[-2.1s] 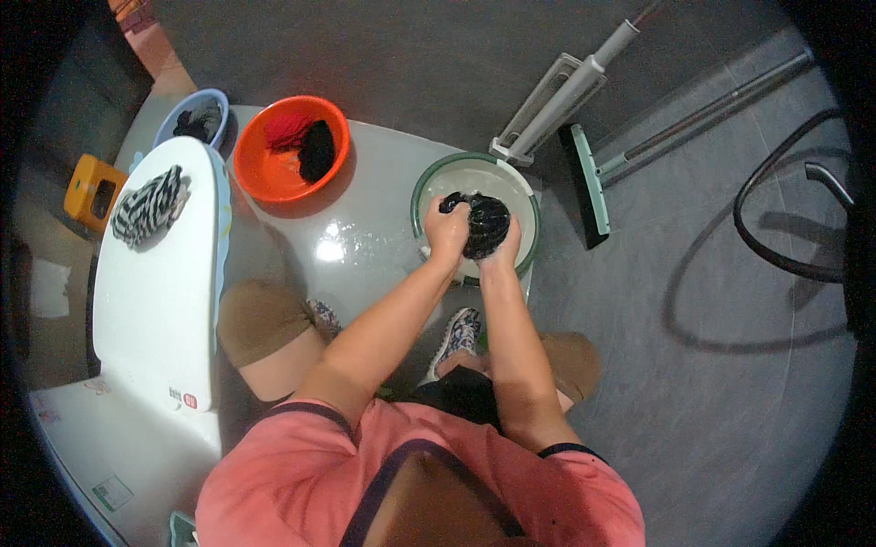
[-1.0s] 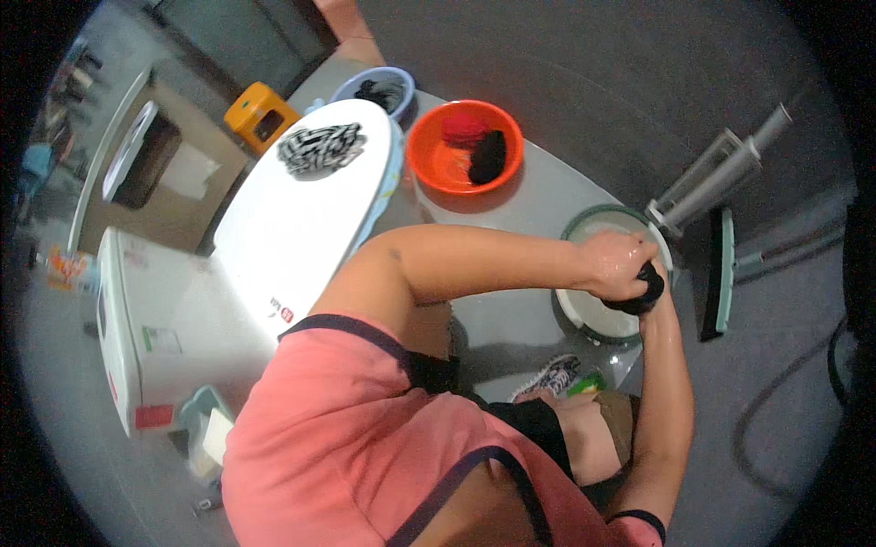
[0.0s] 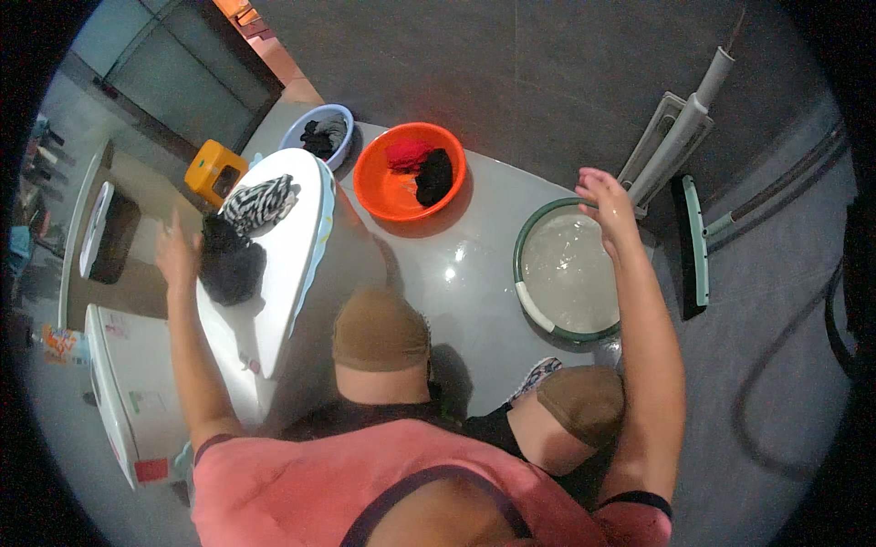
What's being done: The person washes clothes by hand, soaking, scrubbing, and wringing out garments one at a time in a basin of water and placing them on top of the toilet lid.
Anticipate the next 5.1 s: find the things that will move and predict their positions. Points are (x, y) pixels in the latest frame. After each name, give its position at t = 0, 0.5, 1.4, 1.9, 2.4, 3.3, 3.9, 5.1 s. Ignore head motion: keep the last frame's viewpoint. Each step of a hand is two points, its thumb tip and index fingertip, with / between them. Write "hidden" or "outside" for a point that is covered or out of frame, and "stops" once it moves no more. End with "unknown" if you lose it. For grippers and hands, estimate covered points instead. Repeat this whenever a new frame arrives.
red garment: (408, 153) (411, 150) (512, 161) (580, 275) (554, 266) (573, 261) (572, 268) (555, 279)
left hand: (201, 224)/(181, 213) (409, 170)/(408, 147) (489, 139)/(492, 145) (544, 276)/(556, 251) (516, 270)/(529, 256) (540, 260)/(543, 231) (556, 245)/(563, 255) (556, 248)/(548, 258)
right hand: (587, 180)/(581, 175) (546, 299)/(546, 295) (571, 247)/(575, 235) (604, 287)/(617, 278) (573, 284)/(583, 269) (556, 275)/(570, 254) (529, 251)/(535, 245) (582, 265)/(592, 266)

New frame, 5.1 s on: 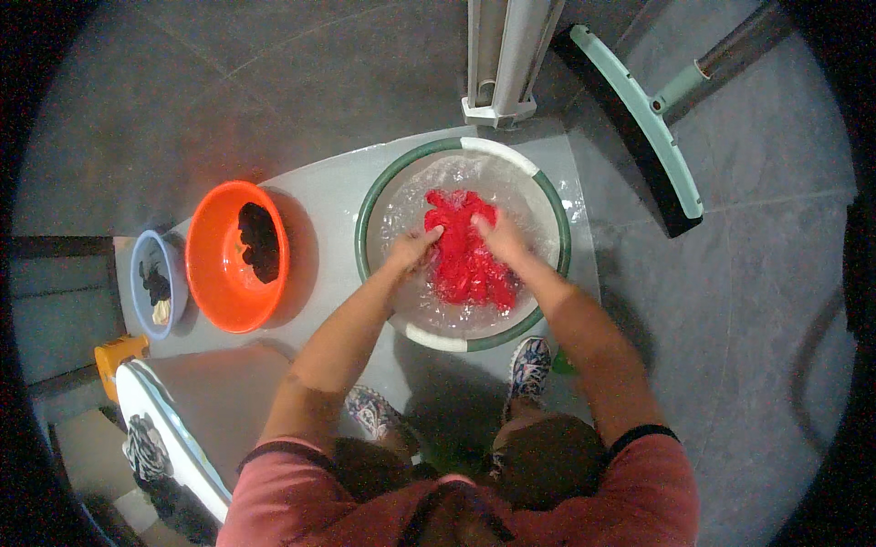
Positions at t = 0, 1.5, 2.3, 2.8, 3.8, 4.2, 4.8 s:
left hand: (441, 223)/(440, 237) (442, 209)/(455, 214) (437, 208)/(438, 208) (433, 205)/(456, 210) (440, 224)/(451, 230) (429, 211)/(439, 216) (449, 302)/(449, 272)
right hand: (487, 218)/(499, 206) (466, 202)/(475, 193) (476, 198)/(484, 187) (397, 279)/(402, 264) (451, 215)/(458, 206) (444, 242)/(446, 228) (432, 292)/(439, 264)

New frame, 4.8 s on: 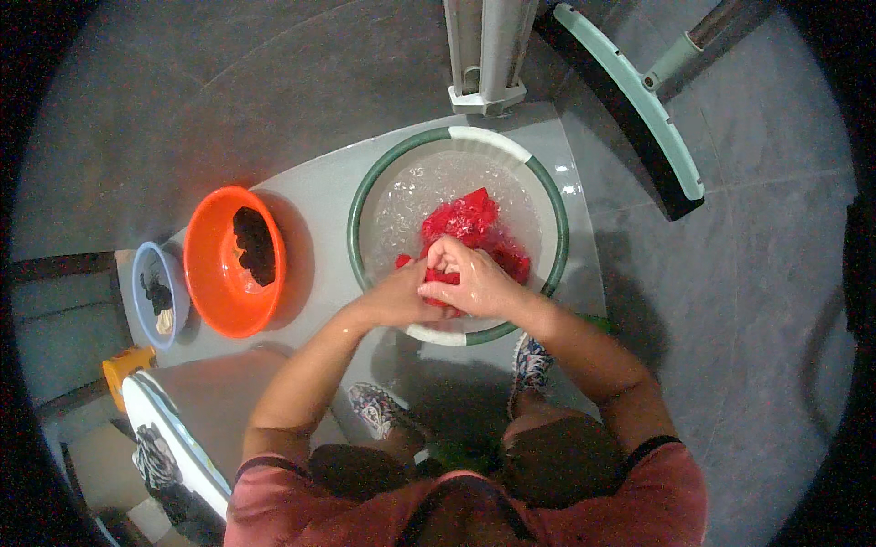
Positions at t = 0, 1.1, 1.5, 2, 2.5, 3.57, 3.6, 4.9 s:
red garment: (465, 235) (476, 248) (472, 249) (484, 243) (457, 257) (484, 234) (480, 234) (458, 240)
left hand: (447, 297)/(446, 266) (421, 193)/(443, 197) (434, 209)/(439, 210) (438, 202)/(459, 208) (415, 216)/(418, 213) (431, 209)/(451, 205) (433, 211)/(452, 205) (423, 228)/(398, 203)
right hand: (430, 287)/(436, 258) (420, 260)/(417, 243) (482, 187)/(491, 176) (406, 263)/(411, 251) (475, 220)/(470, 201) (396, 276)/(398, 264) (396, 279)/(396, 266) (458, 194)/(465, 157)

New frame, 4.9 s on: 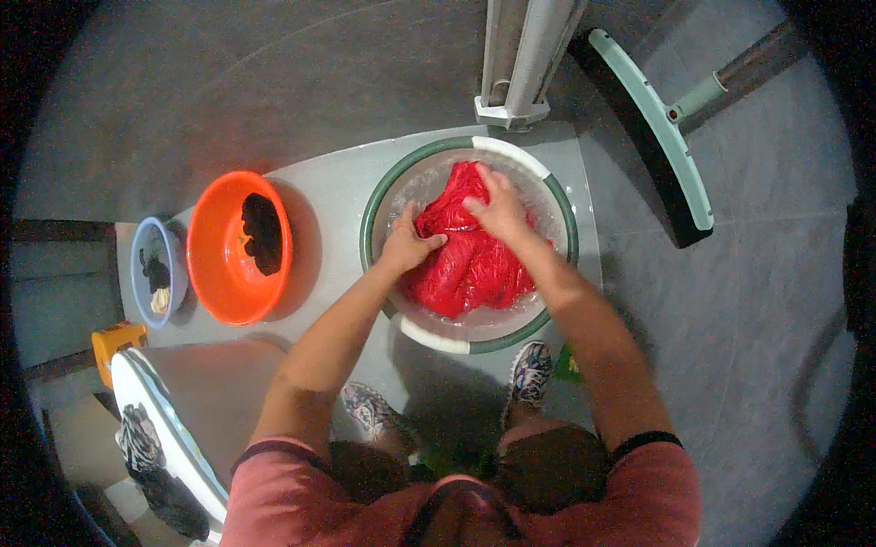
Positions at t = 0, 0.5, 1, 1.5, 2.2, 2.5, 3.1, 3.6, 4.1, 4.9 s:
red garment: (465, 249) (488, 242) (466, 261) (481, 261) (488, 248) (454, 259) (483, 262) (480, 241) (464, 271) (473, 244)
left hand: (432, 235)/(408, 207) (436, 220)/(456, 226) (429, 221)/(431, 226) (460, 227)/(474, 242) (443, 228)/(455, 229) (436, 235)/(428, 228) (453, 244)/(472, 250) (460, 311)/(449, 295) (409, 264)/(407, 255) (446, 210)/(468, 213)
right hand: (470, 204)/(481, 168) (404, 275)/(409, 265) (471, 216)/(469, 200) (471, 204)/(478, 207) (414, 260)/(422, 256) (472, 218)/(477, 206) (451, 249)/(462, 245) (466, 292)/(463, 265) (540, 258)/(533, 237) (411, 282)/(414, 264)

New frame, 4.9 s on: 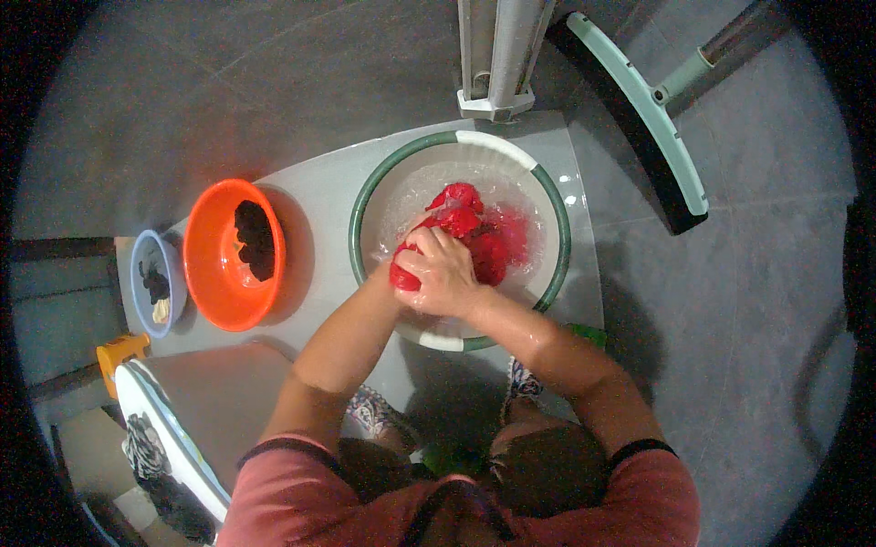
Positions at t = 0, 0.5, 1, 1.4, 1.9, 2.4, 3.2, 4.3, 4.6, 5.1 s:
red garment: (465, 238) (443, 255) (453, 264) (445, 259) (461, 259) (475, 252) (450, 260) (455, 242) stops
left hand: (437, 205)/(460, 207) (423, 235)/(410, 213) (426, 213)/(445, 219) (421, 218)/(424, 210) (440, 220)/(456, 229) (414, 217)/(430, 216) (436, 278)/(434, 265) (454, 217)/(473, 221) (430, 230)/(416, 223) (446, 219)/(466, 227)
right hand: (403, 279)/(405, 261) (475, 229)/(472, 214) (424, 243)/(433, 232) (469, 226)/(465, 213) (447, 217)/(458, 211) (403, 257)/(402, 228) (453, 274)/(442, 228) (425, 249)/(433, 241) (488, 222)/(491, 202) (408, 281)/(407, 268)

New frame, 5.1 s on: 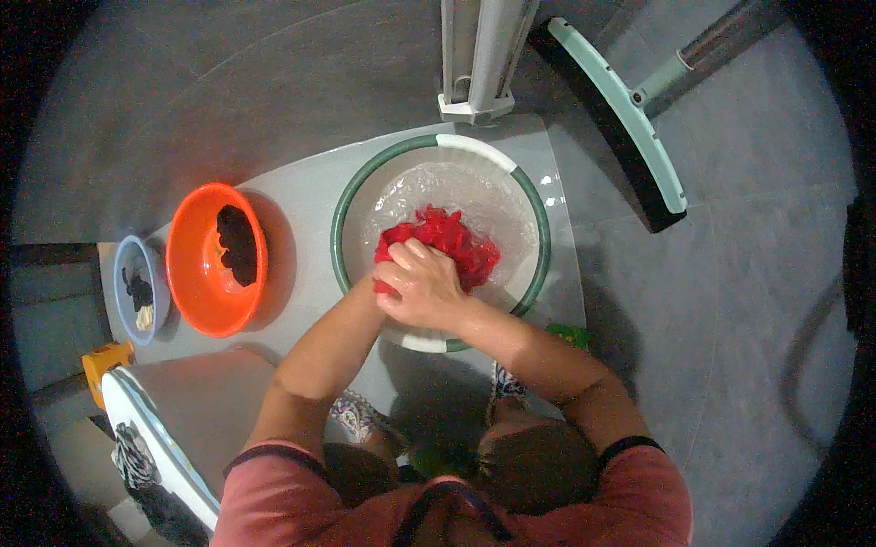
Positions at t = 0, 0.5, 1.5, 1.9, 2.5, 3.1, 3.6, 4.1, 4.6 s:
red garment: (442, 246) (435, 249) (469, 240) (450, 265) (452, 251) (453, 256) (448, 264) (442, 256) (464, 245)
left hand: (431, 222)/(450, 230) (403, 237)/(388, 215) (418, 316)/(438, 258) (429, 243)/(438, 247) (414, 258)/(409, 238) (446, 216)/(470, 233) (420, 217)/(432, 218) (405, 229)/(396, 221) (417, 206)/(441, 213)
right hand: (393, 283)/(393, 270) (463, 232)/(470, 211) (447, 314)/(438, 299) (505, 230)/(462, 230) (442, 218)/(456, 185) (441, 215)/(453, 204) (421, 244)/(426, 227) (454, 207)/(464, 189) (378, 272)/(386, 258)

